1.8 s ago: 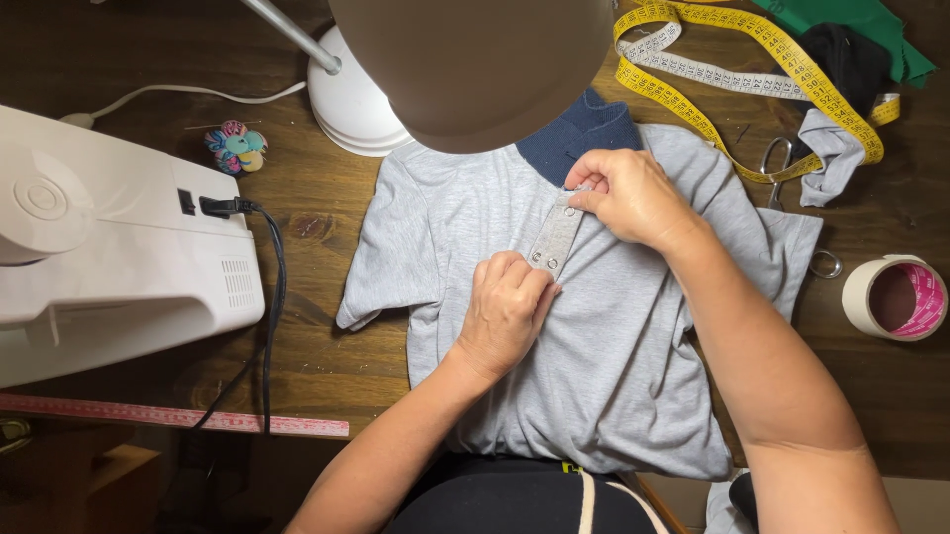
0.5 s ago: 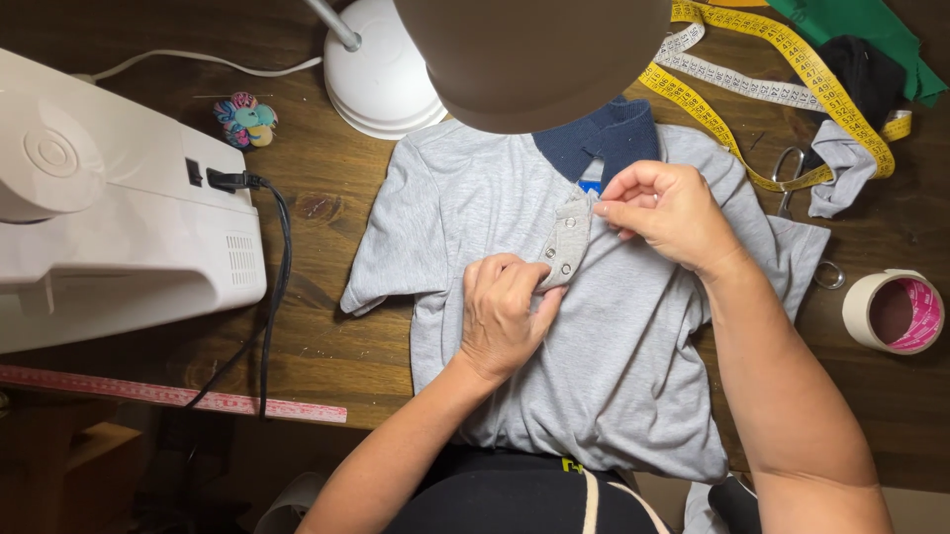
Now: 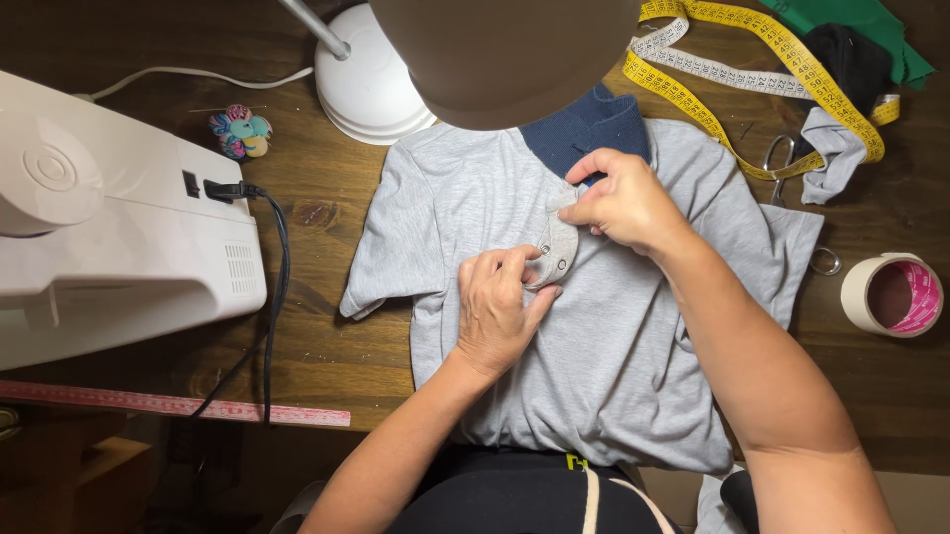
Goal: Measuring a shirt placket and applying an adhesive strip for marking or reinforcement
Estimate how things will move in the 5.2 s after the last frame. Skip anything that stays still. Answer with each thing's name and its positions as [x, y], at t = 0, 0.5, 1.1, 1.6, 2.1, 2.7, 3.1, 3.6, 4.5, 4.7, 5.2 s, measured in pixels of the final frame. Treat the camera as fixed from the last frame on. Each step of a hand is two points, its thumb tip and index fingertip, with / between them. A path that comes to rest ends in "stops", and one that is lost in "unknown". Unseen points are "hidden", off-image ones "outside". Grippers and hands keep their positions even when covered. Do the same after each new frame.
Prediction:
grey fabric placket strip with snaps: [561, 246] [561, 248] [538, 299] [569, 238] [566, 238] [566, 233] [565, 260] [570, 292] [569, 290] [570, 290] [580, 279]
left hand: [555, 292]/[539, 256] [548, 302]/[546, 255] [534, 293]/[526, 296] [548, 297]/[531, 286] [546, 297]/[534, 257] [556, 286]/[542, 293] [558, 299]/[557, 294] [551, 306]/[555, 296] stops
right hand: [565, 217]/[568, 183] [573, 230]/[565, 198] [548, 295]/[540, 291] [595, 208]/[593, 186] [592, 209]/[592, 188] [595, 194]/[590, 176] [590, 266]/[580, 259] [580, 199]/[573, 170] [581, 179]/[591, 168] [596, 245]/[604, 225] [593, 281]/[593, 257]

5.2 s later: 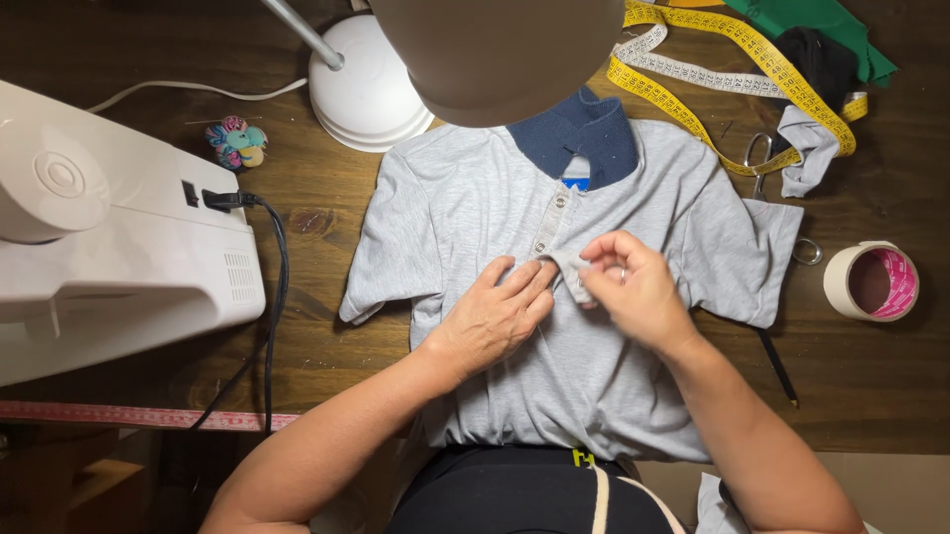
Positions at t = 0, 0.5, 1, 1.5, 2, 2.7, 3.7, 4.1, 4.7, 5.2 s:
grey fabric placket strip with snaps: [573, 276] [555, 238] [558, 232] [559, 232] [560, 225] [563, 208] stops
left hand: [539, 302]/[548, 293] [532, 304]/[546, 295] [540, 305]/[545, 300] [544, 311]/[547, 305] [558, 299]/[557, 290] [573, 257]/[580, 247] [568, 270]/[586, 248] stops
right hand: [585, 277]/[584, 254] [567, 220]/[572, 187] [574, 203]/[577, 184] [580, 208]/[569, 179] [583, 195]/[575, 175] [589, 188]/[579, 169] [575, 196]/[572, 192] [576, 201]/[577, 202] [584, 210]/[568, 193] [581, 201]/[573, 185]

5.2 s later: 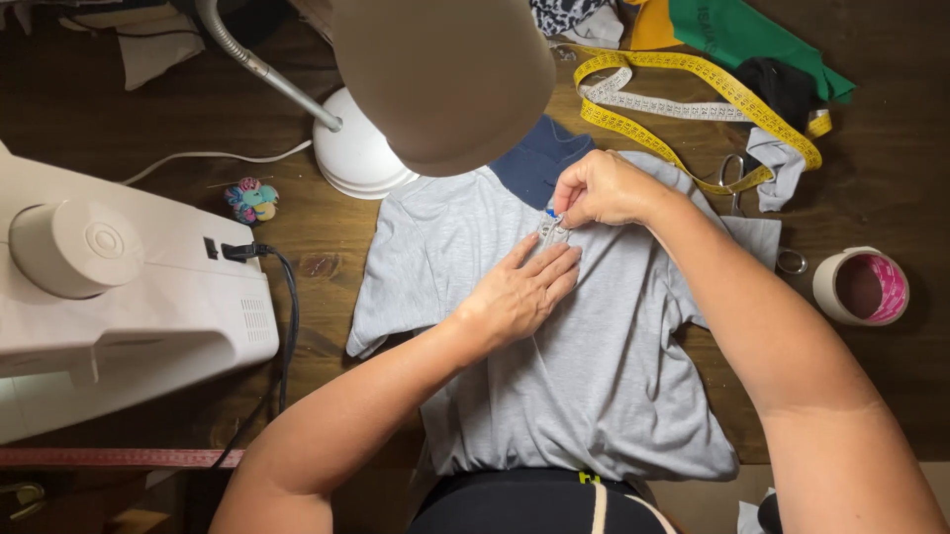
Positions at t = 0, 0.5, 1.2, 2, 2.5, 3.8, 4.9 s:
grey fabric placket strip with snaps: [554, 234] [560, 230] [553, 272] [546, 253] [543, 253] [542, 254] [557, 231]
left hand: [557, 296]/[578, 270] [551, 311]/[569, 255] [539, 317]/[565, 254] [541, 318]/[541, 318] [540, 323]/[549, 319] [534, 335]/[545, 325] [556, 289]/[551, 294]
right hand: [568, 226]/[559, 212] [579, 213]/[571, 213] [561, 361]/[566, 331] [578, 302]/[566, 283] [578, 240]/[570, 222] [561, 322]/[552, 321] [559, 338]/[546, 322]

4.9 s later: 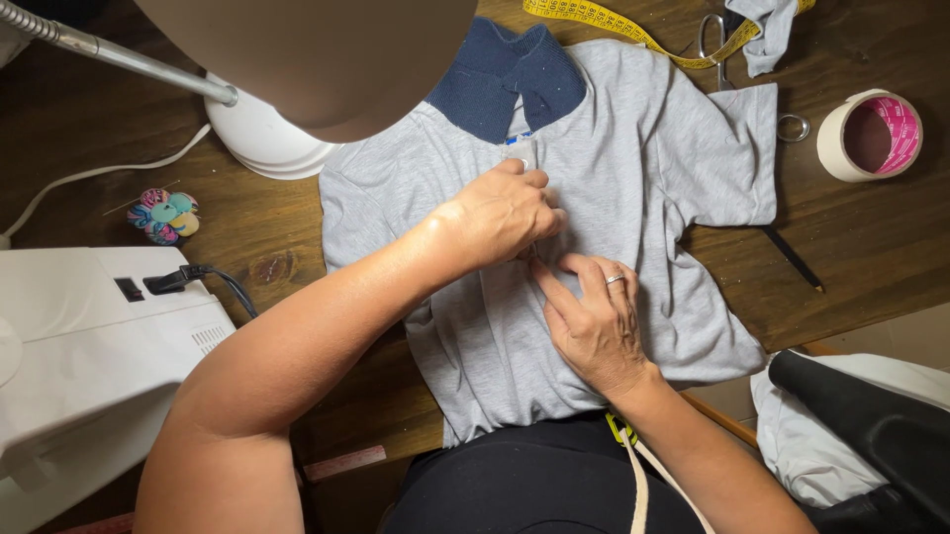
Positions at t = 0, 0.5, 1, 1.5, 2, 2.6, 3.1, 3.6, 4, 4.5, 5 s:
grey fabric placket strip with snaps: [524, 163] [525, 177] [527, 187] [516, 179] [526, 257] [522, 255] [516, 254] [515, 249] [523, 241] [534, 229] [518, 209]
left hand: [538, 230]/[534, 237] [544, 240]/[524, 244] [544, 248]/[529, 256] [547, 239]/[533, 245] [543, 251]/[531, 246] [531, 235]/[531, 225] [533, 218]/[538, 205] [544, 203]/[552, 193] [560, 224]/[558, 215] [542, 317]/[547, 283] [531, 317]/[536, 264]
right hand: [554, 286]/[536, 272] [556, 284]/[549, 266] [563, 279]/[552, 260] [565, 282]/[556, 263] [561, 287]/[549, 273] [557, 292]/[542, 272] [555, 290]/[541, 270] [548, 294]/[537, 273] [548, 296]/[543, 279] [554, 229]/[552, 222] [512, 138]/[518, 147]

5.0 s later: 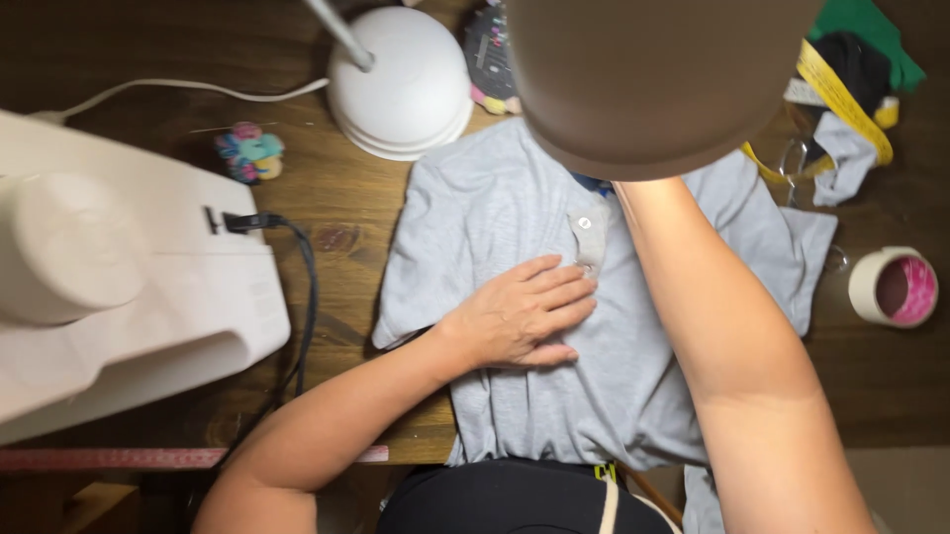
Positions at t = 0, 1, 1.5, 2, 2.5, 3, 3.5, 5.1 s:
grey fabric placket strip with snaps: [589, 246] [578, 238] [578, 240] [577, 241] [575, 240] [574, 235] [572, 228] [579, 262]
dark-headed sewing pin: hidden [610, 295] [607, 293] [606, 303] [594, 297] [589, 296] [605, 304] [605, 304]
left hand: [581, 358]/[595, 304] [573, 363]/[585, 303] [571, 363]/[587, 303] [571, 363]/[592, 301] [570, 363]/[593, 302] [578, 299]/[583, 267] [567, 318]/[575, 273] [572, 229]/[583, 192]
right hand: [597, 173]/[599, 183] [613, 291]/[620, 300] [609, 290]/[620, 300] [609, 298]/[619, 307] [602, 295]/[609, 299] [597, 294]/[602, 298] [600, 322]/[609, 300] [594, 320]/[597, 299]

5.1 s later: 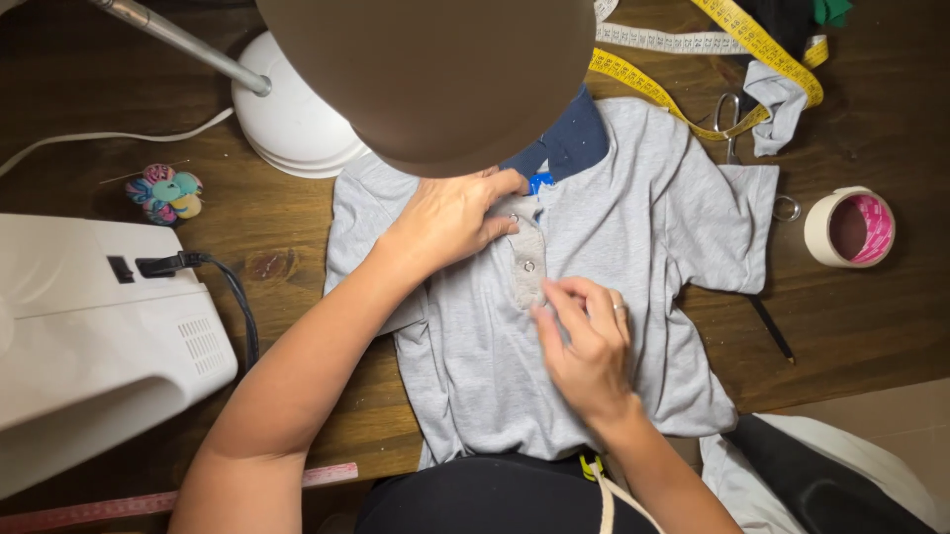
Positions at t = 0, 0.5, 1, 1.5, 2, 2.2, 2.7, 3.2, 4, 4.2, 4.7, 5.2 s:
grey fabric placket strip with snaps: [527, 258] [525, 289] [510, 303] [510, 303] [510, 303] [510, 303] [510, 303] [510, 303] [510, 303] [524, 301] [525, 282] [539, 253]
left hand: [515, 226]/[522, 190] [513, 300]/[515, 295] [553, 197]/[544, 183] [563, 185]/[564, 172] [540, 170]/[550, 166] [572, 269]/[566, 224] [537, 209]/[533, 190] [525, 189]/[521, 185] [530, 294]/[515, 257] [501, 348]/[498, 305] [509, 238]/[517, 234] [540, 212]/[559, 177]
right hand: [538, 310]/[538, 289] [408, 474]/[390, 457] [555, 239]/[568, 222] [540, 242]/[557, 221] [580, 194]/[571, 181] [557, 164]/[579, 124] [565, 181]/[569, 176] [536, 201]/[540, 197] [686, 298]/[687, 303] [558, 309]/[562, 302] [542, 298]/[555, 286] [544, 295]/[556, 285]

